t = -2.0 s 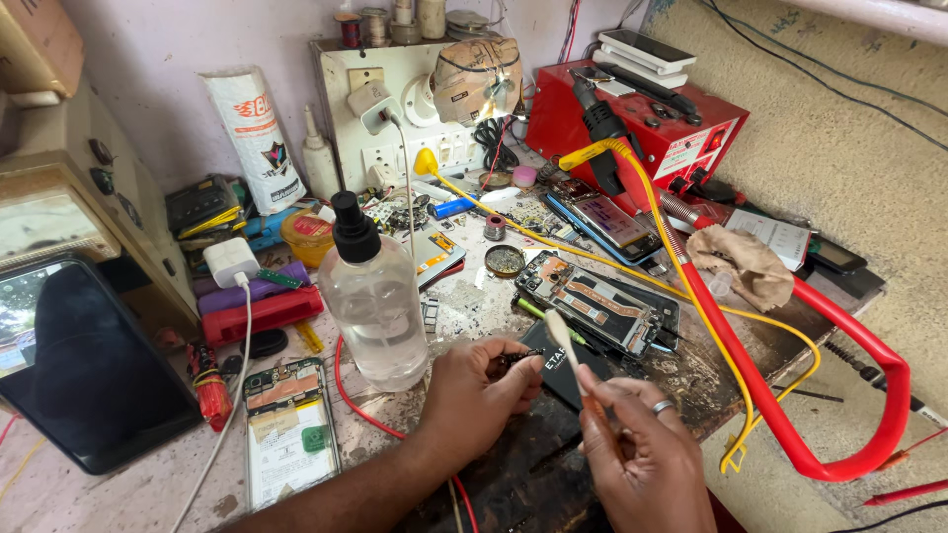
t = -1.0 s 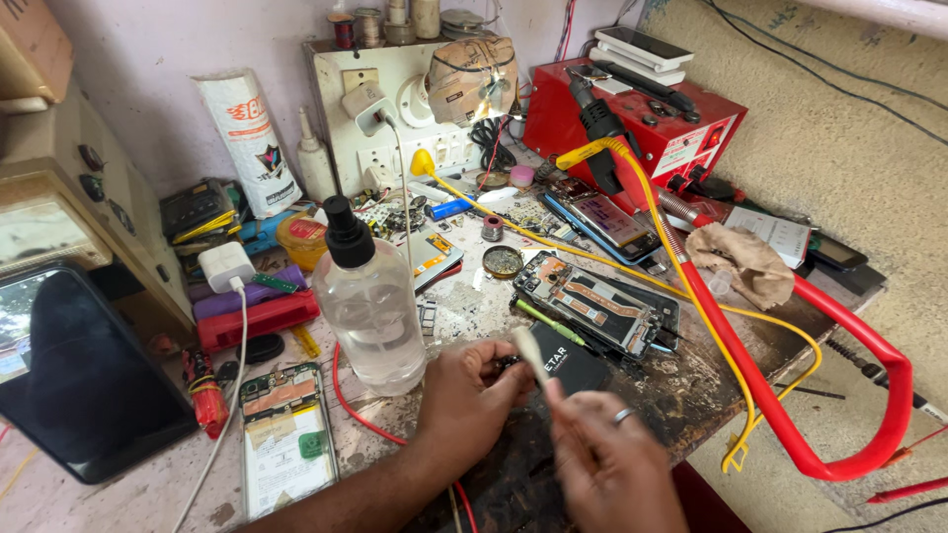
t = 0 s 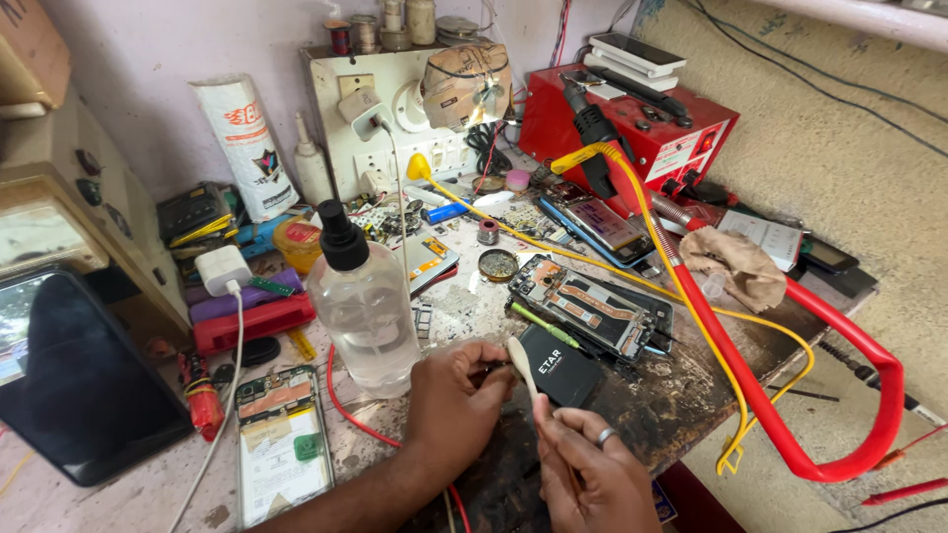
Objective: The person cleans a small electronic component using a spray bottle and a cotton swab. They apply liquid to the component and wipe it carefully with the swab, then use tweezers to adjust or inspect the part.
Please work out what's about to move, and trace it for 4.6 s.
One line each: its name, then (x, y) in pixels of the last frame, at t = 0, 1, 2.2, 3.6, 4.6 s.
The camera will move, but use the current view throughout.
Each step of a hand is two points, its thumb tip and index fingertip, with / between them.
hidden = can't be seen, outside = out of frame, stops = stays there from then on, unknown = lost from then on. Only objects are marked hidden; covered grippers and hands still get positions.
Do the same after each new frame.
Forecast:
white and orange toothbrush: (536, 400) (541, 395) (547, 387) (609, 404) (625, 418)
small black circuit board: (493, 367) (492, 364) (498, 357) (559, 349) (585, 366)
left hand: (509, 368)/(512, 361) (514, 365)/(519, 366) (517, 363)/(520, 357) (570, 360)/(586, 343) (596, 397)/(619, 340)
right hand: (541, 444)/(534, 399) (550, 430)/(544, 388) (559, 434)/(555, 391) (623, 453)/(632, 391) (625, 462)/(653, 407)

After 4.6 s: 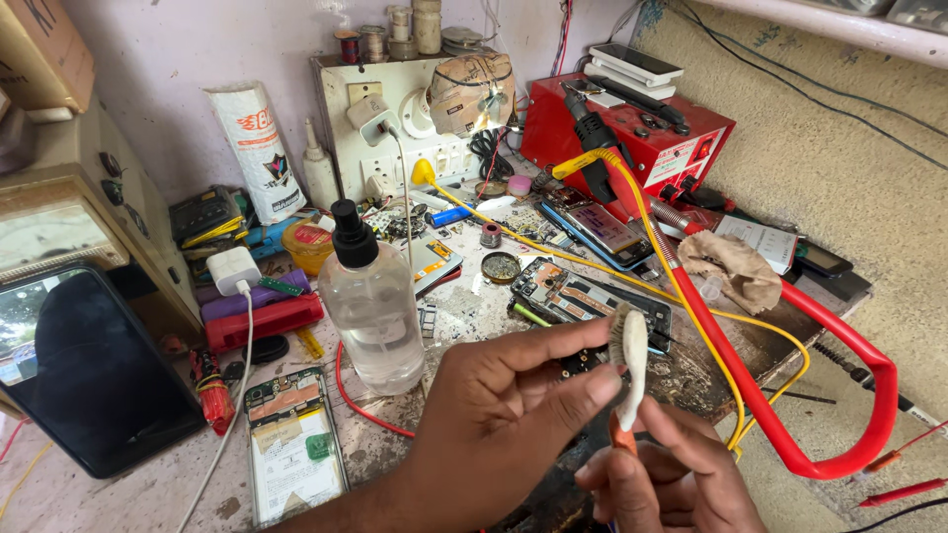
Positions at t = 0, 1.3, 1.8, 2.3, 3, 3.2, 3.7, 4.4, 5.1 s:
white and orange toothbrush: (625, 415) (619, 409) (612, 398) (605, 402) (588, 382) (596, 367) (632, 401) (600, 397) (597, 396)
small black circuit board: (587, 360) (594, 362) (582, 348) (589, 352) (566, 340) (576, 336) (566, 360) stops
left hand: (597, 389)/(619, 336) (601, 383)/(617, 348) (588, 369)/(597, 331) (567, 345)/(594, 318) (562, 346)/(575, 307) (564, 345)/(575, 310) (556, 346)/(587, 339) (554, 359)/(592, 362) (553, 355)/(591, 363)
right hand: (625, 456)/(652, 403) (615, 445)/(639, 399) (612, 442)/(627, 399) (603, 451)/(621, 409) (598, 423)/(602, 384) (592, 422)/(599, 382) (636, 437)/(648, 394) (609, 433)/(606, 400) (606, 433)/(605, 401)

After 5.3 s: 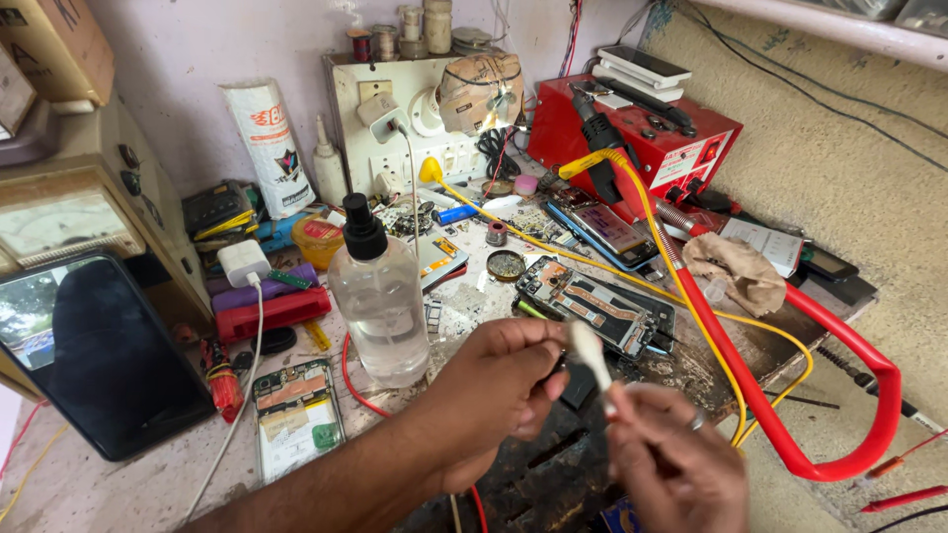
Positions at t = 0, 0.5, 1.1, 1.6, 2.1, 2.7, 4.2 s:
white and orange toothbrush: (606, 391) (580, 404) (615, 412) (614, 411) (661, 418) (607, 409) (597, 424)
small black circuit board: (563, 355) (548, 359) (581, 367) (581, 372) (583, 365) (579, 350) hidden
left hand: (557, 351)/(578, 355) (559, 357)/(589, 359) (568, 349)/(602, 357) (575, 359)/(611, 373) (565, 357)/(602, 358) (559, 335)/(597, 329) (553, 334)/(550, 357)
right hand: (613, 432)/(609, 398) (601, 444)/(603, 413) (613, 442)/(620, 418) (616, 434)/(620, 406) (652, 447)/(666, 405) (606, 439)/(618, 407) (763, 334)/(768, 334)

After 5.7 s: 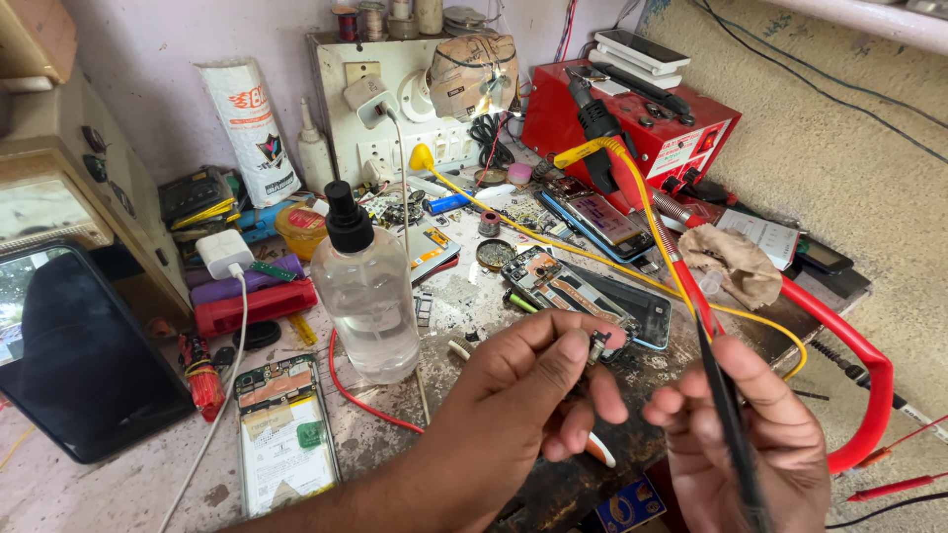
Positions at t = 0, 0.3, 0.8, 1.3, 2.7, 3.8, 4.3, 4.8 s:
small black circuit board: (595, 351) (575, 371) (599, 382) (602, 394) (586, 392) (601, 394) (600, 388) (592, 381)
long black tweezers: (729, 415) (761, 346) (759, 440) (760, 443) (674, 451) (723, 461) (698, 456) (745, 410)
left hand: (571, 339)/(609, 352) (564, 331)/(594, 348) (587, 356)/(615, 365) (591, 366)/(611, 375) (578, 364)/(596, 365) (591, 372)/(611, 368) (589, 366)/(605, 360) (591, 361)/(601, 357)
right hand: (722, 423)/(731, 357) (741, 352)/(715, 334) (692, 407)/(744, 415) (681, 419)/(721, 413) (627, 415)/(674, 436) (641, 419)/(688, 432) (631, 409)/(676, 419) (650, 391)/(678, 377)

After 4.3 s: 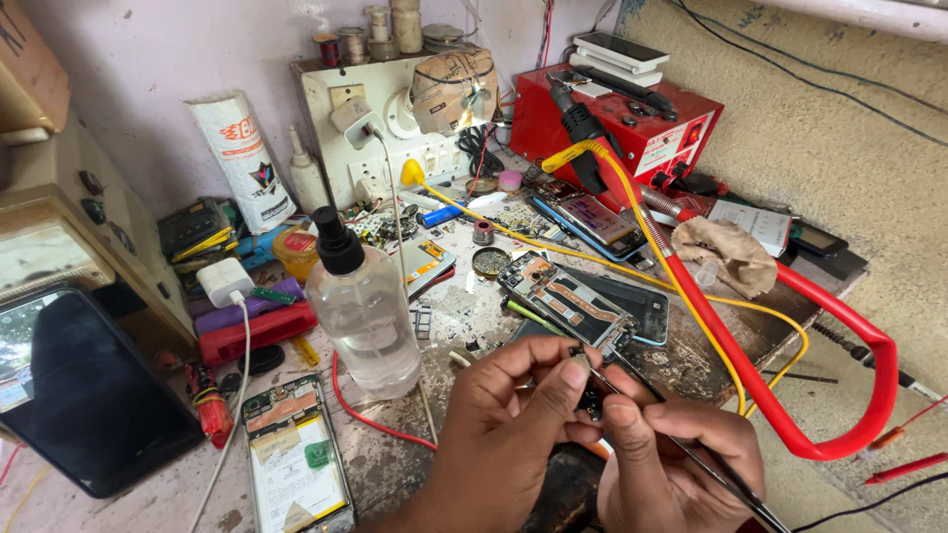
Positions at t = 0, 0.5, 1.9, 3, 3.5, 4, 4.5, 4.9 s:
small black circuit board: (588, 388) (579, 381) (593, 394) (602, 409) (612, 413) (610, 411) (628, 415) (623, 413)
long black tweezers: (689, 447) (730, 398) (713, 451) (742, 449) (724, 458) (725, 459) (750, 461) (753, 466)
left hand: (574, 367)/(592, 359) (576, 361)/(588, 357) (575, 371)/(600, 367) (589, 385)/(607, 379) (598, 388)/(616, 380) (597, 392)/(617, 371) (622, 426)/(628, 396) (621, 432)/(621, 394)
right hand: (622, 406)/(666, 412) (638, 387)/(663, 371) (650, 425)/(693, 429) (653, 422)/(696, 423) (666, 430)/(701, 439) (662, 436)/(702, 448) (686, 439)/(716, 444) (674, 441)/(716, 449)

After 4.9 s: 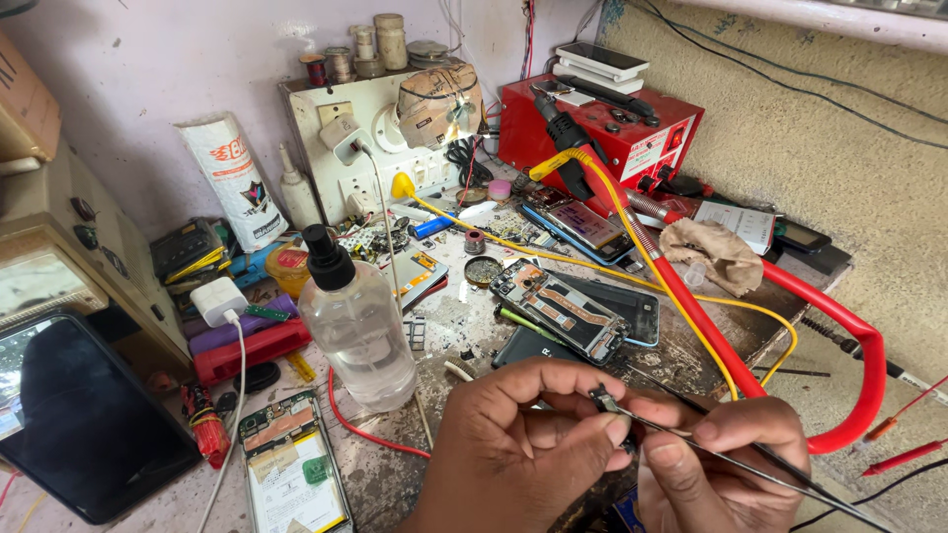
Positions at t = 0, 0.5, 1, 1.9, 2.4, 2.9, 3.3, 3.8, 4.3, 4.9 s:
small black circuit board: (615, 415) (612, 424) (616, 424) (614, 415) (611, 411) (597, 397) (596, 402) (600, 402) (604, 402) (618, 416)
long black tweezers: (744, 462) (735, 466) (760, 459) (748, 461) (757, 458) (723, 449) (746, 429) (719, 464) (738, 452) (770, 385)
left hand: (613, 434)/(612, 396) (614, 439)/(613, 406) (613, 437)/(621, 411) (612, 434)/(619, 404) (605, 422)/(617, 396) (593, 404)/(605, 386) (592, 410)/(600, 392) (593, 407)/(608, 396) (593, 407)/(603, 382) (612, 429)/(628, 391)
right hand: (666, 441)/(707, 447) (659, 446)/(703, 440) (672, 447)/(706, 443) (675, 444)/(709, 457) (661, 435)/(700, 440) (636, 415)/(668, 425) (638, 422)/(678, 415) (629, 424)/(669, 421) (654, 427)/(688, 423) (687, 412)/(765, 334)

